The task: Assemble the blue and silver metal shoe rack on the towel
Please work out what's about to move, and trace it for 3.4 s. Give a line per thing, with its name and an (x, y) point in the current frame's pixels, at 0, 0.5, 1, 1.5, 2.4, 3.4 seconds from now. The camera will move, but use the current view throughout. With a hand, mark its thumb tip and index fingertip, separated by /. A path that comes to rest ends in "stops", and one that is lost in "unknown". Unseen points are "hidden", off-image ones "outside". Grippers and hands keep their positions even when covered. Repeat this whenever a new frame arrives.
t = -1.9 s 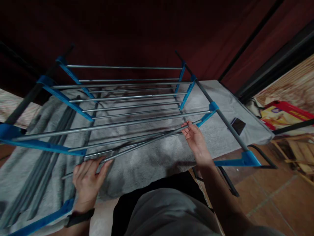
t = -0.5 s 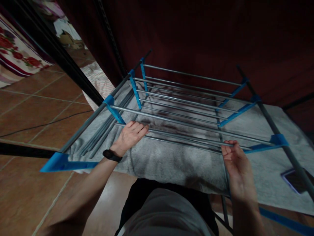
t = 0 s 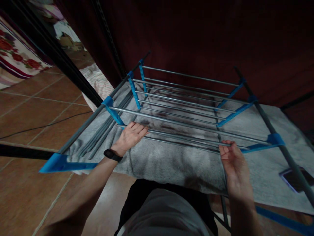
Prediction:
left hand: (146, 133)/(148, 130) (146, 134)/(148, 132) (147, 136)/(146, 132) (147, 137)/(145, 137) (147, 133)/(144, 133) (129, 127)/(132, 122)
right hand: (233, 143)/(233, 144) (232, 143)/(232, 144) (231, 144)/(232, 146) (232, 144)/(233, 147) (232, 144)/(232, 144) (217, 142)/(218, 144)

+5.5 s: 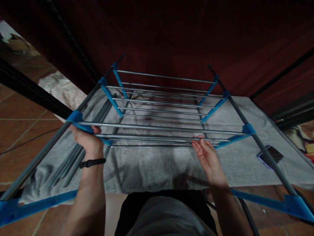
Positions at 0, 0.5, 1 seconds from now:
right hand: (201, 140)/(203, 141) (180, 151)/(177, 150) (138, 148)/(130, 142)

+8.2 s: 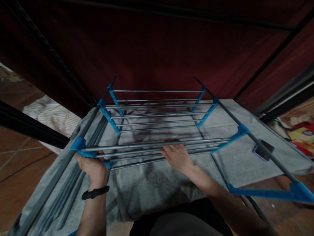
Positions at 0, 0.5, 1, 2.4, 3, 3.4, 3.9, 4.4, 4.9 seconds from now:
right hand: (162, 152)/(162, 150) (189, 165)/(182, 157) (173, 165)/(166, 160) (144, 164)/(140, 161) (143, 164)/(140, 161) (143, 164)/(139, 162) (143, 164)/(140, 162) (168, 162)/(163, 158) (211, 157)/(213, 152)

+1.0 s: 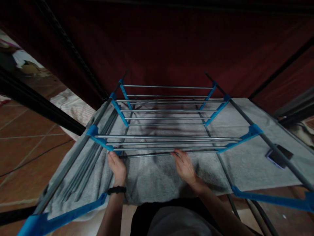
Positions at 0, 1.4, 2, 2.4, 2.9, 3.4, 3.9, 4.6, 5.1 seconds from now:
right hand: (177, 160)/(170, 154) (149, 156)/(145, 153) (148, 156)/(145, 153) (147, 156)/(145, 154) (147, 156)/(145, 154) (171, 157)/(167, 152) (217, 157)/(219, 152) (215, 156)/(217, 152) (217, 157)/(218, 154)

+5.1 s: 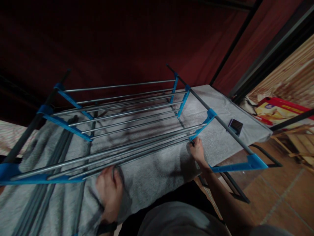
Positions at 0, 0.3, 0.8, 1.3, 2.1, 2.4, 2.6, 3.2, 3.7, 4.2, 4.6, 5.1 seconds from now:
left hand: (123, 171)/(122, 164) (136, 163)/(136, 158) stops

